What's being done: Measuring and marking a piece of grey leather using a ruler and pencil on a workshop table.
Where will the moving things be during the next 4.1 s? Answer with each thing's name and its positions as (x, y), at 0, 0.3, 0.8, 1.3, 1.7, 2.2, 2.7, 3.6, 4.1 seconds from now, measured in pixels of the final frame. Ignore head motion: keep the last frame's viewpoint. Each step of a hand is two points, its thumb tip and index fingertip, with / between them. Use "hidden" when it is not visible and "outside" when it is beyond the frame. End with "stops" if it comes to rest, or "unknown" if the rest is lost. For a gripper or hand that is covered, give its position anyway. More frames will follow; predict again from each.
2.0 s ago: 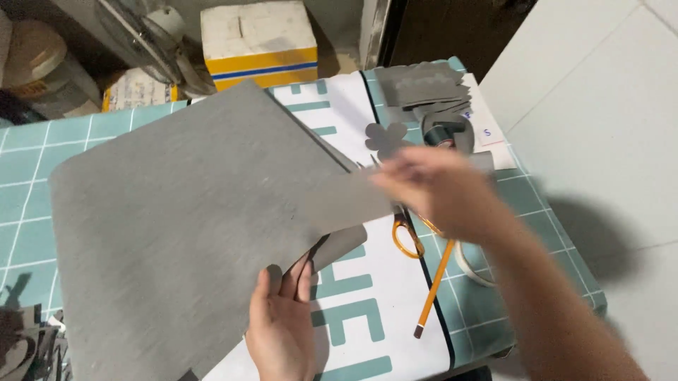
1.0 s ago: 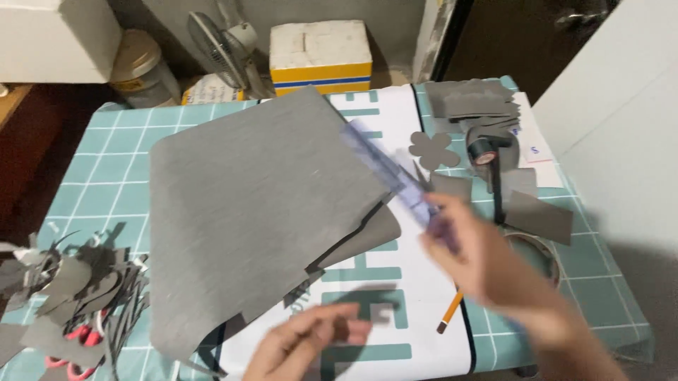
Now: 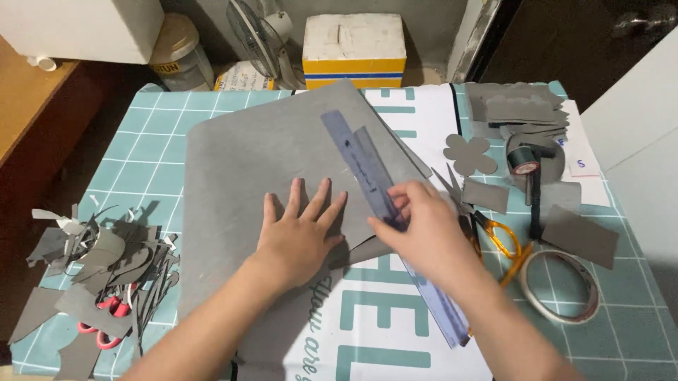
blue transparent ruler: (392, 220) (400, 258) (396, 263) (397, 263) (401, 266) (436, 245) (448, 207) (432, 188) (431, 197)
left hand: (337, 238)/(340, 197) (316, 216)/(301, 211) (376, 260)/(363, 213) (373, 257)/(363, 215) (378, 257)/(363, 215) (366, 251)/(354, 209) (300, 254)/(296, 228) (385, 274)/(387, 233) (387, 275)/(382, 239)
right hand: (373, 225)/(391, 199) (382, 264)/(399, 240) (387, 287)/(406, 254) (406, 316)/(410, 269) (410, 322)/(414, 272) (459, 282)/(450, 238) (444, 181)/(475, 203) (416, 184)/(454, 193) (420, 191)/(454, 198)

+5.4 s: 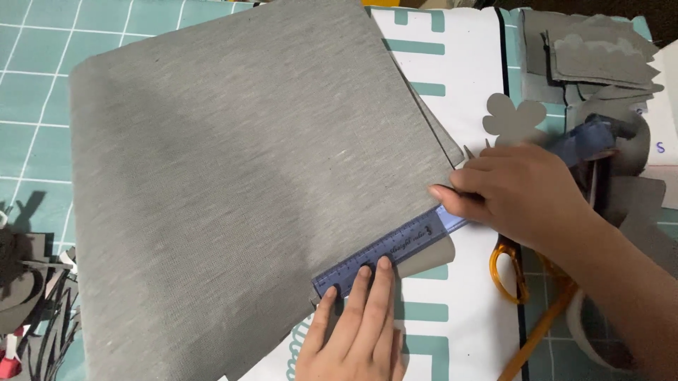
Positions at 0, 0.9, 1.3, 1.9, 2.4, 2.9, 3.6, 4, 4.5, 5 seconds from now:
blue transparent ruler: (461, 210) (459, 214) (457, 222) (466, 221) (462, 221) (461, 221) (463, 209) (516, 169) (413, 154) (423, 157)
orange pencil: (537, 333) (537, 333) (537, 333) (537, 333) (530, 339) (585, 367) (526, 208) (635, 183) (450, 177) (450, 176)
left hand: (398, 330)/(391, 279) (399, 335)/(393, 268) (398, 333)/(390, 266) (398, 335)/(391, 270) (398, 335)/(391, 269) (398, 335)/(389, 269) (395, 335)/(387, 267) (311, 344)/(313, 288) (258, 299)/(264, 248) (247, 285)/(268, 236)
right hand: (437, 196)/(485, 206) (436, 198)/(487, 204) (509, 190)/(532, 174) (515, 271)/(584, 298) (550, 334)/(535, 315) (570, 349)/(555, 332) (489, 230)/(517, 209) (559, 188)/(596, 188) (397, 205)/(443, 171) (399, 207)/(450, 172)

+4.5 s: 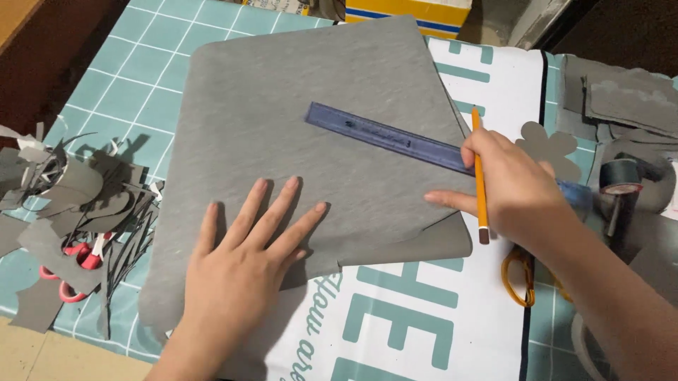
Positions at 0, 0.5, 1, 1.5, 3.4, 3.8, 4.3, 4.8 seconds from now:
large folded grey leather sheet: (312, 159) (320, 147) (316, 141) stops
blue transparent ruler: (450, 157) (459, 160) (484, 211) (475, 220) (472, 218) (470, 218) stops
orange pencil: (480, 175) (481, 173) (545, 226) (521, 232) (451, 219) (425, 207) (412, 196) (422, 191)
left hand: (301, 246)/(317, 202) (293, 235)/(321, 195) (292, 254)/(304, 224) (418, 319)/(428, 281) (418, 319)/(418, 251) stops
right hand: (428, 199)/(474, 175) (430, 200)/(480, 177) (482, 199)/(518, 219) (468, 224)/(512, 231) (400, 208)/(414, 224) (370, 201)/(403, 227) (351, 199)/(383, 222) (355, 210)/(402, 216)

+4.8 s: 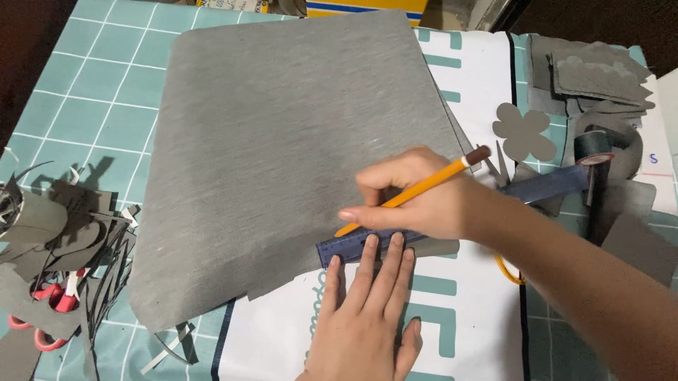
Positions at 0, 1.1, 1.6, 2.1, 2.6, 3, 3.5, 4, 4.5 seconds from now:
orange pencil: (413, 192) (502, 170) (507, 170) (431, 196) (427, 189) (416, 202) (469, 183) (495, 174) (508, 168)
right hand: (345, 218)/(395, 218) (426, 189)/(471, 195) (427, 189)/(474, 196) (361, 203)/(405, 218) (354, 199)/(388, 219) (348, 209)/(388, 224) (398, 197)/(446, 206) (419, 189)/(473, 193) (434, 181)/(482, 186)

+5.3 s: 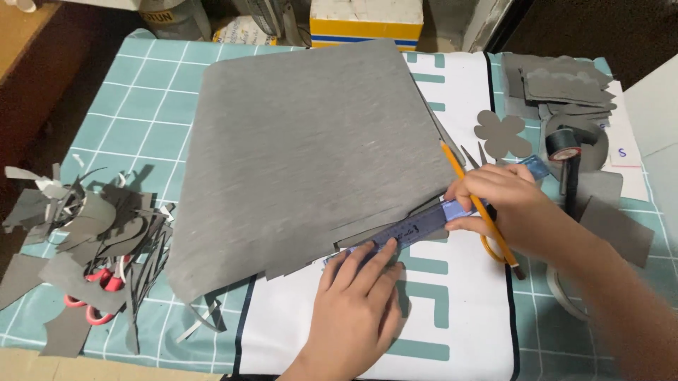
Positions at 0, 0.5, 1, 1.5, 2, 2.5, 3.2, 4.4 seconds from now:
blue transparent ruler: (443, 215) (462, 221) (422, 254) (410, 248) (409, 246) (408, 248) (405, 247) (411, 245)
orange pencil: (481, 208) (507, 217) (475, 275) (467, 283) (451, 276) (445, 280) (454, 270) (463, 142)
left hand: (393, 293)/(399, 268) (349, 301)/(381, 268) (382, 235)/(380, 193) (402, 233)/(377, 199) (400, 227)/(378, 191) (399, 228)/(378, 193) (402, 229)/(377, 199) (407, 227)/(382, 197)
right hand: (450, 232)/(477, 214) (466, 228)/(497, 220) (425, 271)/(461, 268) (419, 299)/(461, 306) (409, 300)/(446, 302) (405, 306)/(433, 304) (421, 299)/(439, 301) (403, 128)/(419, 156)

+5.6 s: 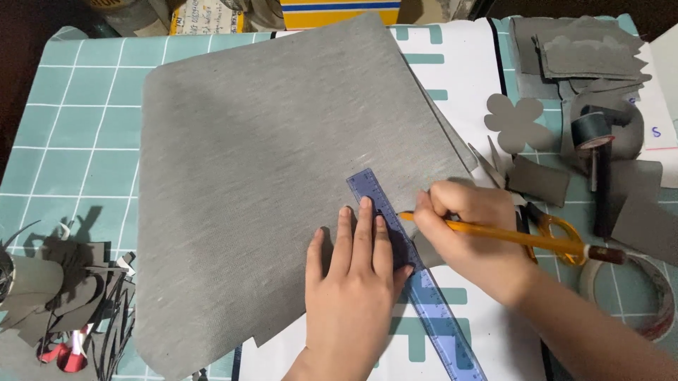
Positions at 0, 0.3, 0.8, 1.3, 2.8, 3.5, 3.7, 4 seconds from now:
blue transparent ruler: (421, 284) (420, 281) (419, 278) (418, 283) (398, 281) (291, 323) stops
orange pencil: (509, 235) (515, 231) (518, 220) (463, 154) (470, 324) (337, 359) (386, 339) (421, 328)
left hand: (409, 260)/(378, 219) (409, 259)/(378, 220) (410, 257)/(378, 219) (408, 261)/(376, 222) (258, 312)/(257, 282) (290, 309)/(253, 242) (296, 307)/(262, 250) (295, 308)/(245, 250)
right hand: (419, 196)/(454, 224) (432, 200)/(468, 221) (431, 194)/(468, 217) (392, 146)/(421, 174) (425, 302)/(440, 303) (307, 329)/(330, 343) (334, 313)/(362, 319) (382, 302)/(405, 309)

